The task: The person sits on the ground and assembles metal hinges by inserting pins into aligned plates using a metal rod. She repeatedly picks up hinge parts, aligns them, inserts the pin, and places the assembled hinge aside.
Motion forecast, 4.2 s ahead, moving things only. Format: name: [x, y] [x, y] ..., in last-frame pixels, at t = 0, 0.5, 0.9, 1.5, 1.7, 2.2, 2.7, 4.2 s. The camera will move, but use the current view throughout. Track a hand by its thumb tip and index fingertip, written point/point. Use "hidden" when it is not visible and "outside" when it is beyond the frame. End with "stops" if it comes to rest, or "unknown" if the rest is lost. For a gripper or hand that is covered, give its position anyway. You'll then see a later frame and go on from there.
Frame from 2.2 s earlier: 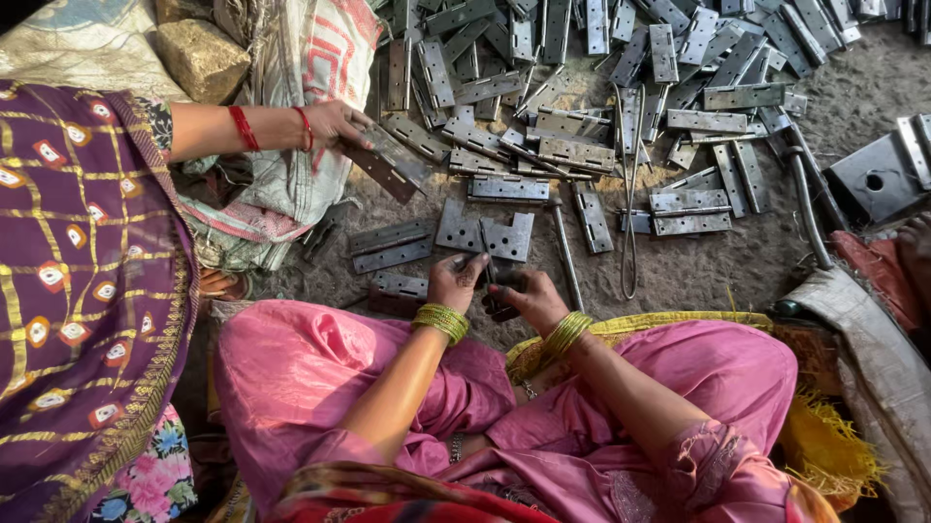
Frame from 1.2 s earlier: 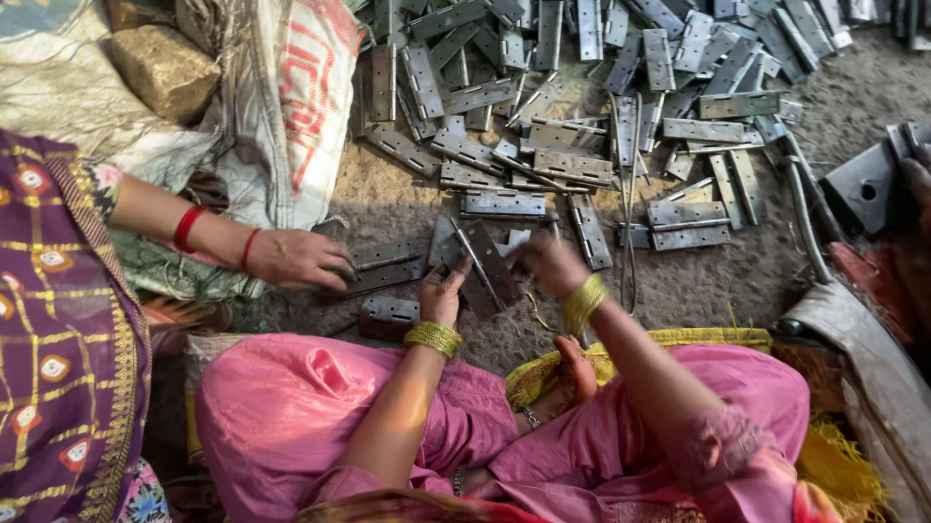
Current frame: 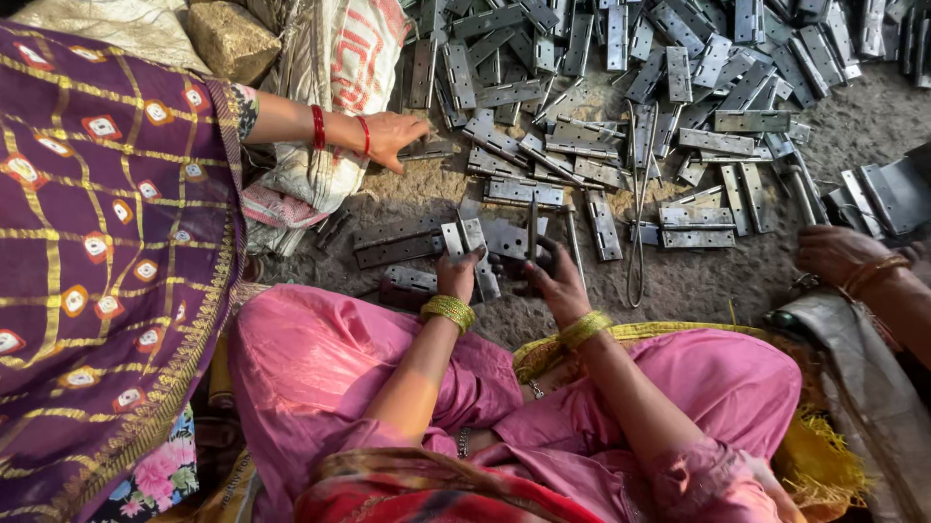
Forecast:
steel hinge: [468, 251] [470, 256] [466, 254] [470, 254] [464, 243] [472, 244] [477, 246] [490, 223]
steel hinge: [529, 247] [510, 270] [503, 258] [493, 256] [488, 257] [492, 253] [498, 260] [503, 220]
steel hinge: hidden hidden hidden [542, 155] [549, 161] [525, 280] [523, 267] [512, 216]
left hand: [480, 251]/[478, 250] [492, 265]/[486, 266] [480, 244]/[484, 251] [491, 251]/[492, 246] [488, 251]/[486, 240] [497, 254]/[489, 246] [501, 256]/[491, 243] [520, 237]/[503, 217]
right hand: [535, 263]/[538, 243] [526, 275]/[524, 269] [533, 254]/[526, 252] [544, 201]/[543, 182] [546, 216]/[545, 187] [527, 280]/[521, 285] [538, 273]/[538, 281] [589, 270]/[602, 263]

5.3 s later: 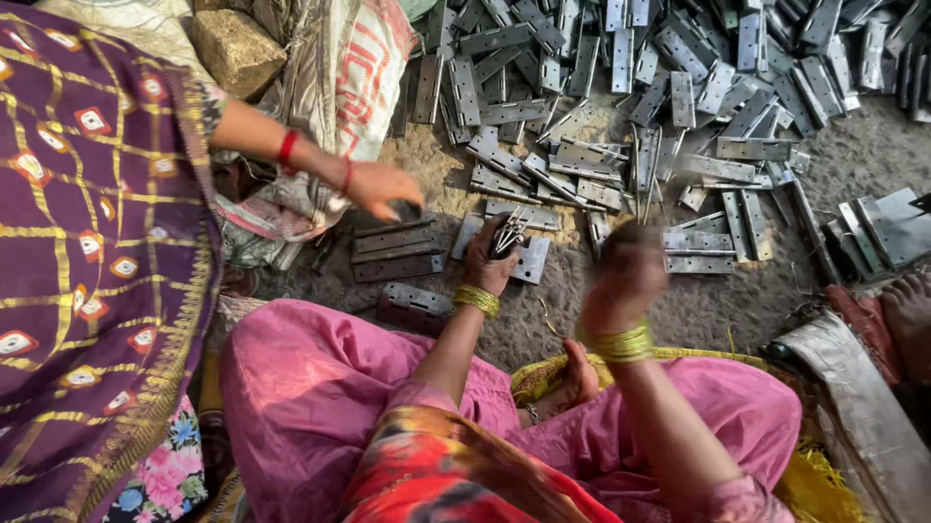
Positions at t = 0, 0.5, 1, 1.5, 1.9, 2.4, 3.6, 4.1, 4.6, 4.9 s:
metal rod: [673, 186] [508, 230] [510, 247] [535, 200] [615, 227] [576, 130] [549, 189] [588, 151] [580, 235] hidden
steel hinge: [502, 238] [498, 244] [501, 240] [496, 243] [502, 242] [502, 233] [501, 242] [504, 238] [478, 222] [507, 241]
steel hinge: [508, 237] [504, 242] [507, 236] [502, 241] [508, 240] [508, 230] [507, 239] [510, 235] [487, 218] [523, 236]
steel hinge: [514, 237] [508, 242] [513, 235] [506, 241] [512, 240] [514, 229] [513, 238] [516, 234] [494, 214] [538, 232]
left hand: [515, 248]/[513, 221] [515, 248]/[507, 222] [511, 251]/[504, 220] [505, 252]/[502, 220] [508, 249]/[505, 216] [508, 252]/[504, 218] [510, 244]/[505, 220] [507, 248]/[502, 223] [496, 236]/[483, 223] [526, 229]/[513, 248]
right hand: [590, 236]/[585, 232] [538, 263]/[552, 265] [541, 262]/[553, 263] [554, 244]/[554, 249] [579, 246]/[590, 243] [585, 226]/[591, 208] [563, 245]/[578, 257] [581, 237]/[589, 241] [585, 266]/[590, 282] [575, 266]/[581, 268]

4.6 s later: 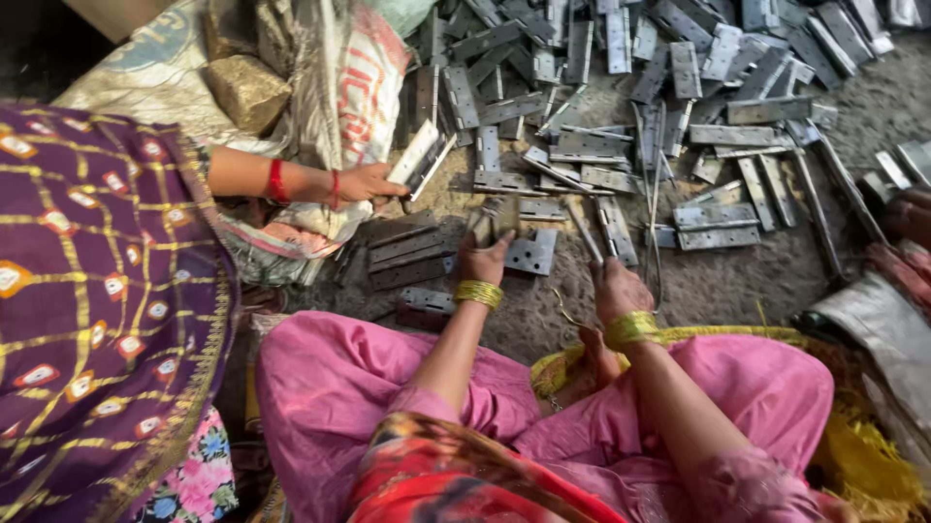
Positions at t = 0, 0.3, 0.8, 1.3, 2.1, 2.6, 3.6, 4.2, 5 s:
metal rod: [586, 235] hidden hidden hidden [597, 281] stops
steel hinge: [489, 224] [519, 241] [603, 234] hidden hidden hidden hidden hidden hidden
steel hinge: [498, 219] [535, 236] [613, 233] hidden hidden hidden hidden hidden hidden
steel hinge: [505, 215] [550, 231] [622, 232] hidden hidden hidden hidden hidden hidden
rusty steel hinge: hidden hidden hidden hidden [560, 270] [527, 273] [509, 273] [504, 281] [537, 258]
left hand: [507, 237]/[494, 225] [537, 228]/[526, 248] [604, 203]/[577, 220] [544, 233]/[543, 221] [542, 249]/[539, 243] [503, 272]/[492, 269] [490, 268]/[492, 269] [479, 278]/[486, 268] [417, 267]/[404, 266]
right hand: [599, 264]/[605, 280] [587, 264]/[596, 266] [612, 239]/[602, 239] [610, 201]/[592, 198] [570, 252]/[555, 250] [531, 267]/[522, 276] [531, 279]/[526, 274] [523, 280]/[513, 290] [545, 266]/[544, 271]

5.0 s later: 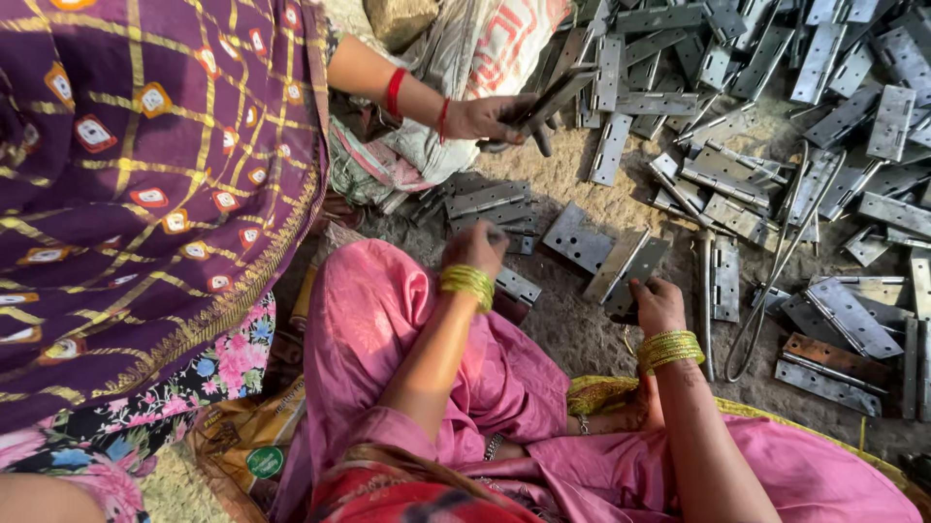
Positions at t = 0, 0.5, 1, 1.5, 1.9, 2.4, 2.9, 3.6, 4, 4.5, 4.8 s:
steel hinge: hidden [501, 259] [576, 265] [602, 265] [589, 255] [581, 258] [552, 243] [548, 257] [553, 262] [569, 263] [567, 268]
steel hinge: hidden hidden hidden hidden hidden [747, 169] [741, 204] [607, 265] [597, 263] [588, 283] [579, 277]
left hand: [507, 239]/[495, 235] [531, 282]/[529, 268] [576, 260]/[578, 248] [587, 269]/[585, 242] [590, 267]/[567, 240] [585, 259]/[572, 238] [569, 251]/[566, 237] [564, 258]/[565, 263] [556, 238]/[550, 271] [593, 275]/[589, 259] [585, 265]/[583, 264]
right hand: [633, 281]/[629, 287] [635, 276]/[639, 282] [629, 267]/[624, 258] [724, 210]/[748, 180] [726, 205]/[741, 169] [714, 233]/[749, 198] [744, 210]/[754, 226] [599, 288]/[599, 278] [604, 286]/[601, 278] [696, 220]/[723, 205] [690, 181]/[696, 188]

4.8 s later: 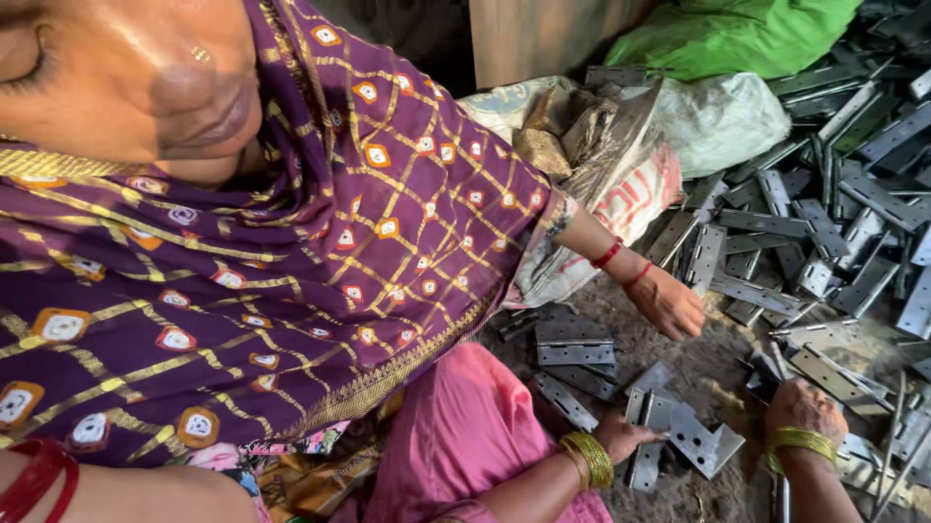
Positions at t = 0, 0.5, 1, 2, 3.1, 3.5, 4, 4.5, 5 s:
steel hinge: [640, 429] [639, 408] [652, 426] [634, 422] [639, 439] [633, 425] [606, 426] [617, 410] [638, 412]
steel hinge: [652, 443] [649, 436] [664, 448] [646, 451] [649, 457] [645, 440] [683, 442] [681, 437] [651, 437]
steel hinge: [793, 370] [774, 444] [682, 467] [691, 485] [660, 475] [653, 456] [689, 459] [685, 458] [665, 458]
left hand: [662, 432]/[658, 430] [658, 416]/[656, 413] [677, 450]/[671, 438] [655, 419]/[655, 411] [661, 454]/[654, 426] [656, 442]/[649, 409] [615, 416]/[620, 407] [631, 422]/[629, 417] [661, 429]/[655, 421]
right hand: [790, 383]/[795, 392] [746, 461]/[742, 455] [683, 468]/[677, 462] [689, 481]/[680, 475] [668, 468]/[655, 466] [661, 456]/[649, 456] [665, 467]/[677, 453] [682, 461]/[670, 455] [668, 463]/[659, 454]

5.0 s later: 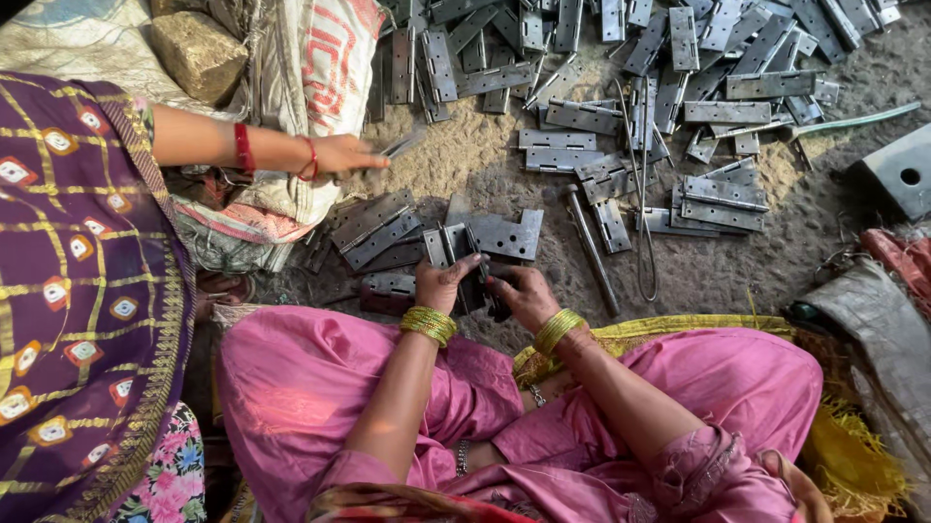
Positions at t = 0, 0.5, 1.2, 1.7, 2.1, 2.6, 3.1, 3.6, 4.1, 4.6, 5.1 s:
metal rod: [592, 254] [592, 254] [592, 254] [592, 254] [592, 254] [592, 254] [584, 223] [515, 256] [579, 225] [582, 249] [582, 249]
steel hinge: [474, 269] [473, 265] [470, 266] [473, 269] [472, 265] [490, 238] [495, 244] [495, 244] [495, 244] [495, 244] [502, 254]
steel hinge: [490, 279] [491, 269] [497, 264] [499, 263] [497, 259] [502, 233] [507, 235] [507, 235] [507, 235] [508, 238] [510, 247]
left hand: [474, 259]/[468, 255] [472, 260]/[465, 257] [478, 267]/[467, 251] [483, 269]/[464, 253] [478, 264]/[475, 263] [460, 259]/[451, 252] [455, 253]/[452, 251] [440, 249]/[429, 244] [454, 253]/[449, 249] [472, 263]/[464, 256] [475, 263]/[469, 254]
right hand: [491, 283]/[484, 279] [502, 279]/[497, 289] [506, 275]/[506, 286] [511, 272]/[510, 279] [510, 267]/[507, 273] [511, 263]/[506, 242] [601, 249]/[608, 244] [514, 273]/[518, 283] [580, 253]/[586, 255] [525, 269]/[549, 232] [508, 268]/[515, 266]

